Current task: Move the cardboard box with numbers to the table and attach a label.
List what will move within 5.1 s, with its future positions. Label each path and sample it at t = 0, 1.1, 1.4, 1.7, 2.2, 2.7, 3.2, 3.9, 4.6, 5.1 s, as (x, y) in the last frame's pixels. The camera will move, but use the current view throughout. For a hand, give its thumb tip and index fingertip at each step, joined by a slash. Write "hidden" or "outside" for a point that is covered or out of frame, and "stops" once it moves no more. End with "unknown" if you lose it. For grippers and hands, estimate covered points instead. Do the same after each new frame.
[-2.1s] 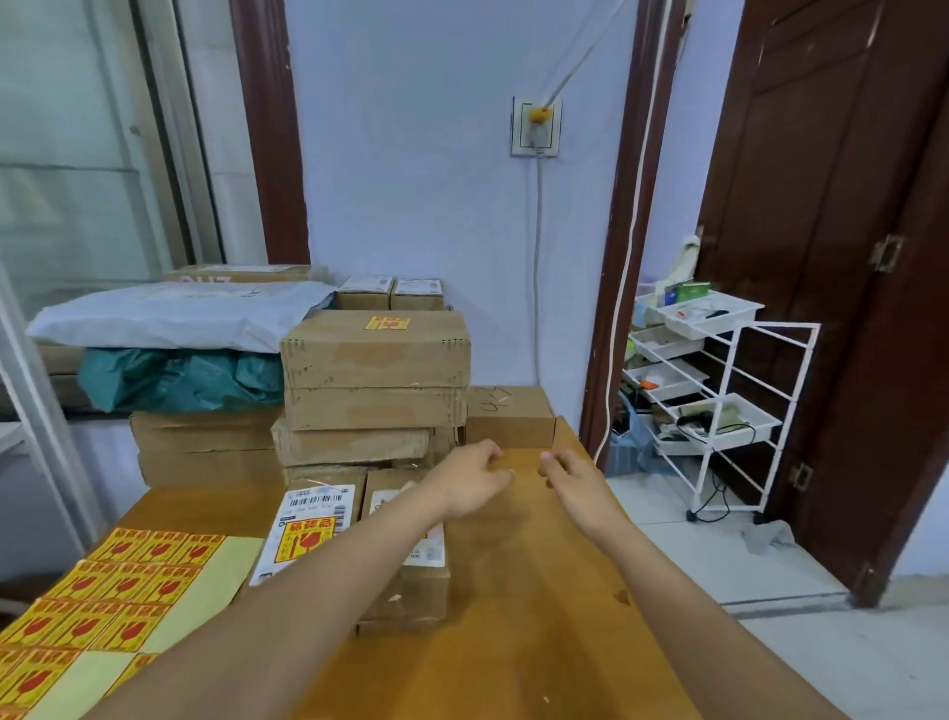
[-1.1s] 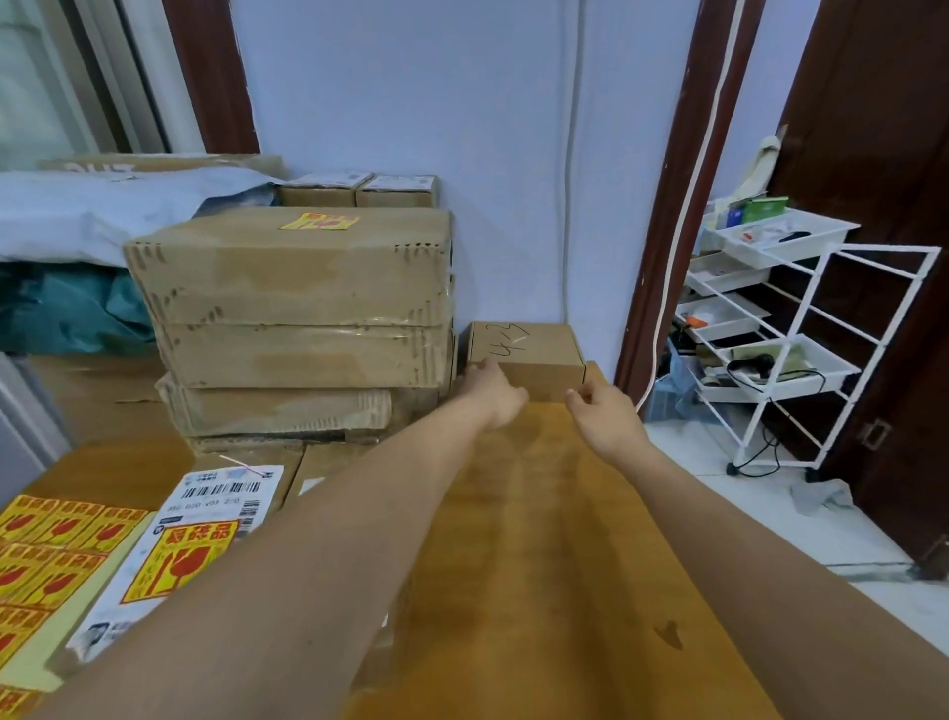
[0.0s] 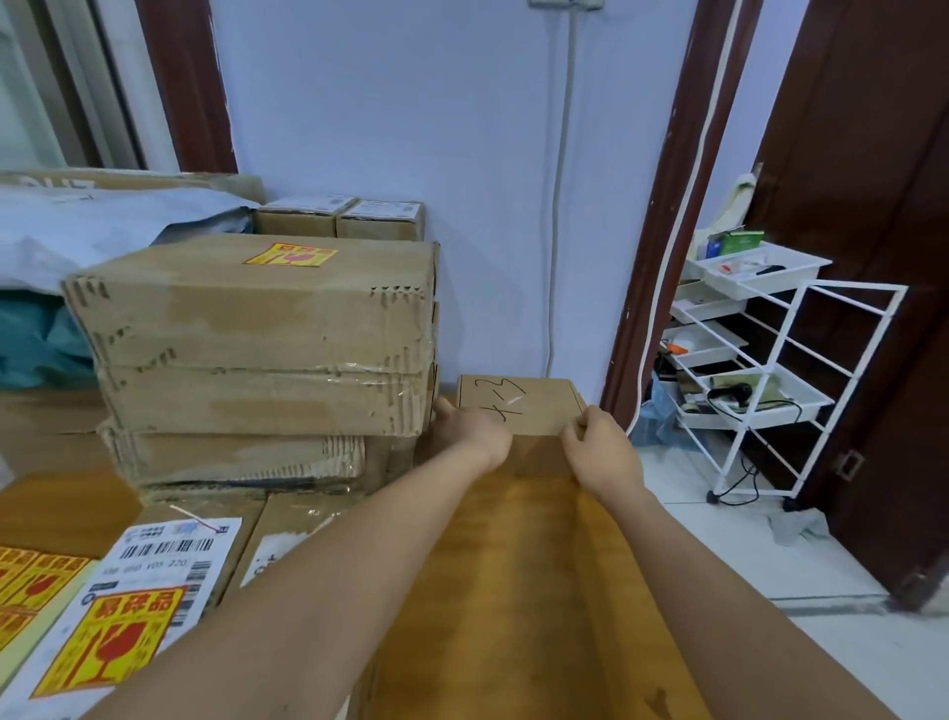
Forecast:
cardboard box marked 4-3: (525, 420) (670, 474) (659, 432) (429, 548) (39, 695) (190, 570) (161, 585) (197, 580) stops
left hand: (483, 430)/(469, 432) (589, 434)/(535, 435) (524, 364)/(461, 388) (185, 442)/(193, 435) outside (33, 502)/(61, 496) outside/(43, 543) outside outside outside
right hand: (570, 421)/(576, 424) (815, 443)/(796, 448) (865, 390)/(852, 367) (714, 539)/(724, 462) (230, 703)/(255, 616) (283, 569)/(328, 506) (270, 594)/(353, 491) outside outside outside

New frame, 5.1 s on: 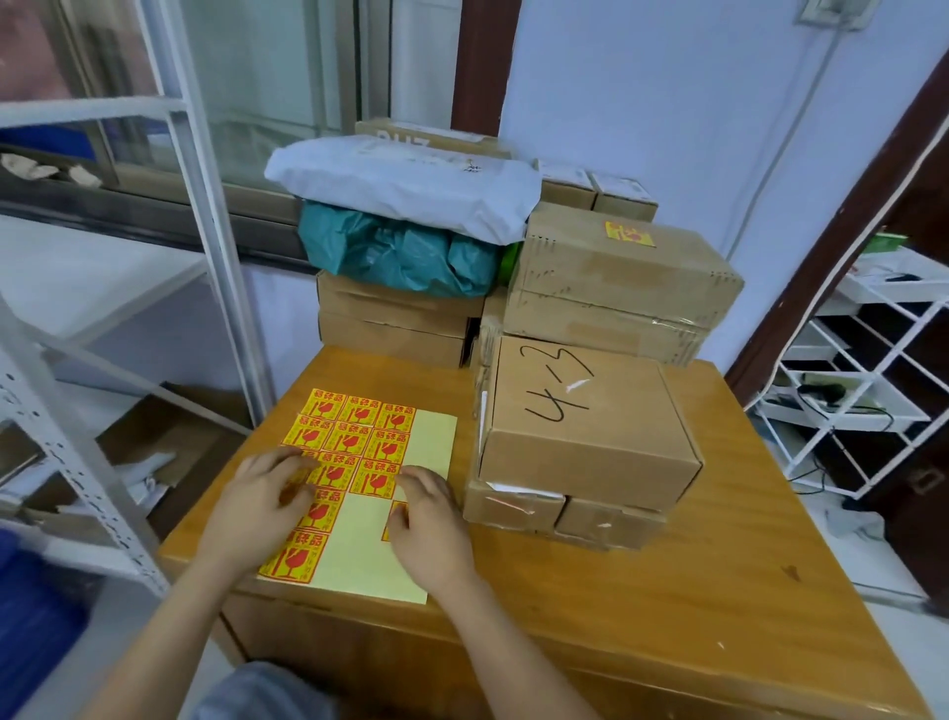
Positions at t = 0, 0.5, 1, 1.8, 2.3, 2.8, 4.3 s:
yellow and red fragile sticker: (375, 478) (375, 478) (375, 478) (373, 492) (374, 490) (372, 491) (688, 393)
left hand: (311, 485)/(315, 466) (325, 488)/(327, 456) (330, 481)/(327, 453) (327, 480)/(326, 449) (326, 480)/(326, 451) (328, 479)/(327, 450) (597, 350)/(601, 371)
right hand: (396, 503)/(392, 469) (393, 501)/(396, 465) (389, 501)/(395, 456) (383, 501)/(387, 463) (383, 502)/(388, 460) (387, 500)/(388, 459) (660, 411)/(683, 327)

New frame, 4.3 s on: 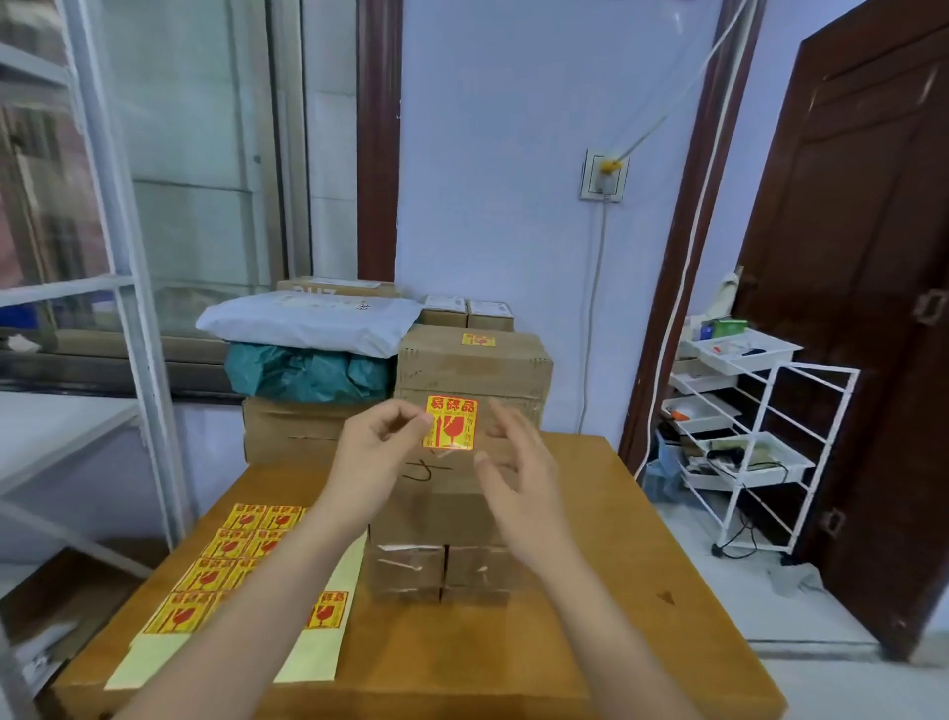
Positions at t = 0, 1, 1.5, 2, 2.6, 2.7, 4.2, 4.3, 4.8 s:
yellow and red fragile sticker: (451, 423) (456, 451) stops
left hand: (429, 416)/(436, 431) (443, 439)/(432, 462) (443, 449)/(433, 462) (443, 452)/(429, 461) (433, 455)/(428, 454) (427, 454)/(426, 450) (431, 433)/(420, 427) (424, 433)/(420, 427) (363, 434)/(369, 424)
right hand: (472, 450)/(478, 392) (466, 441)/(476, 464) (461, 450)/(478, 468) (459, 452)/(474, 461) (470, 452)/(475, 437) (485, 447)/(487, 420) (479, 441)/(480, 427) (492, 445)/(481, 425) (535, 455)/(528, 442)

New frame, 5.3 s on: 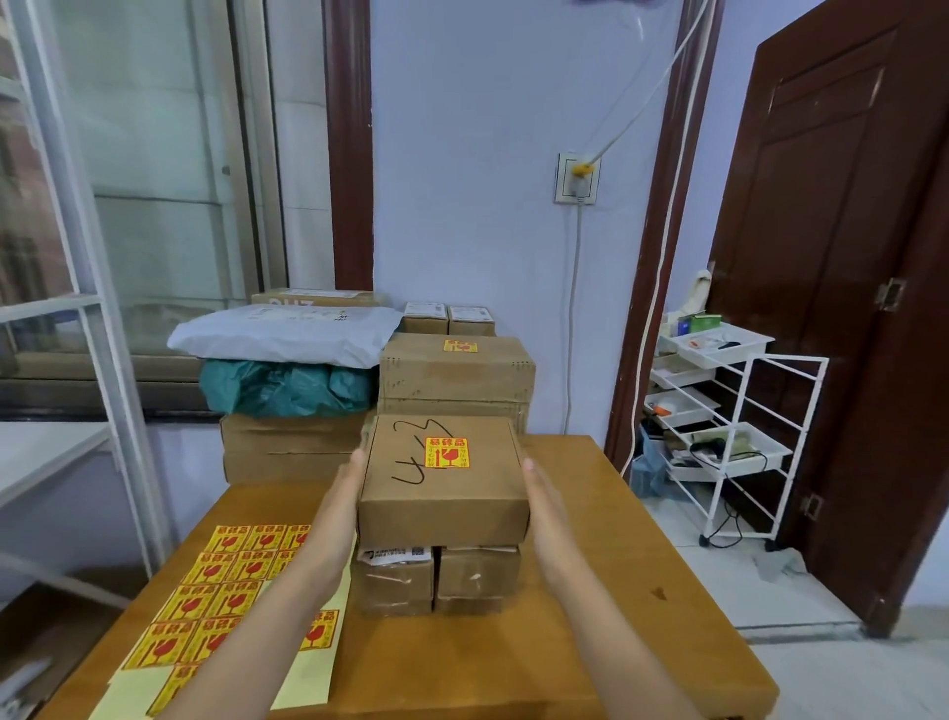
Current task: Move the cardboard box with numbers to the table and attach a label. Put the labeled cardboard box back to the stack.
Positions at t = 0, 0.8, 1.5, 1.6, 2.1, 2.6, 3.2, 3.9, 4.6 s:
cardboard box marked 4-3: (442, 478) (592, 461) (634, 512) (628, 526) (614, 508) (599, 478) (576, 448) (565, 439) (553, 431)
yellow and red fragile sticker: (446, 453) (584, 436) (624, 494) (617, 508) (607, 495) (591, 467) (570, 438) (560, 430) (548, 421)
left hand: (358, 444)/(387, 443) (521, 432)/(501, 415) (572, 486)/(552, 482) (567, 504)/(548, 501) (563, 485)/(548, 483) (552, 465)/(543, 460) (535, 436)/(526, 433) (528, 428)/(516, 425) (515, 422)/(519, 418)
right hand: (526, 456)/(521, 446) (653, 463)/(642, 437) (683, 509)/(670, 485) (673, 520)/(667, 497) (654, 508)/(652, 489) (634, 477)/(631, 468) (607, 445)/(605, 438) (596, 437)/(594, 430) (585, 434)/(586, 426)

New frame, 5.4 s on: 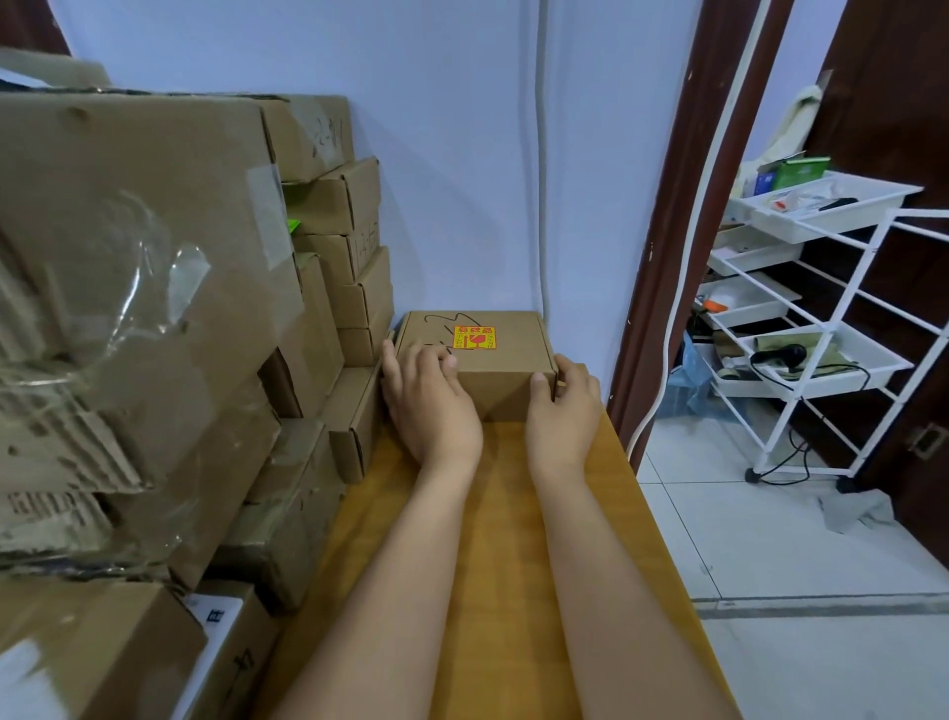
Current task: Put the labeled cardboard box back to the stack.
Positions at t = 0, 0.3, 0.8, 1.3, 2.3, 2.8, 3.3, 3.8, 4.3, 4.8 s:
cardboard box marked 4-3: (480, 358) (480, 360) (445, 390) stops
pair of small taped boxes with torn labels: (82, 653) (82, 653) (82, 653) (82, 653) (238, 592) (179, 621) (212, 668) (484, 700) (587, 484) (540, 397)
left hand: (438, 358)/(447, 356) (440, 355)/(445, 350) (482, 440)/(451, 405) (529, 670)/(513, 583) outside outside unknown
right hand: (542, 369)/(558, 349) (540, 370)/(559, 348) (535, 423)/(547, 396) (580, 653)/(560, 607) outside unknown

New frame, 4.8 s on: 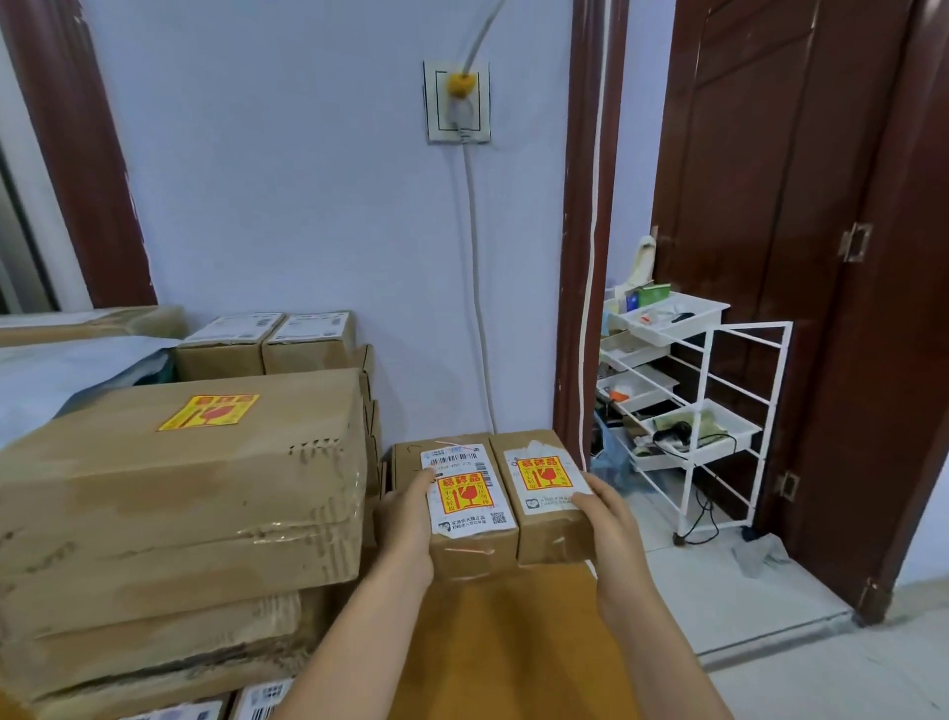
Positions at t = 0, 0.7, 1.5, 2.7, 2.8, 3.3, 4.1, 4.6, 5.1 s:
pair of small taped boxes with torn labels: (506, 499) (456, 458) (444, 444) (433, 485) stops
pair of small boxes with shipping labels: (230, 705) (230, 705) (230, 705) (230, 705) (230, 705) outside outside outside (519, 667)
left hand: (438, 472)/(445, 484) (431, 465)/(390, 461) (436, 469)/(425, 435) outside/(321, 694) outside outside outside outside outside
right hand: (571, 494)/(568, 474) (508, 477)/(510, 451) (487, 470)/(489, 437) (434, 708)/(441, 647) outside/(402, 672) outside outside outside outside/(616, 691)

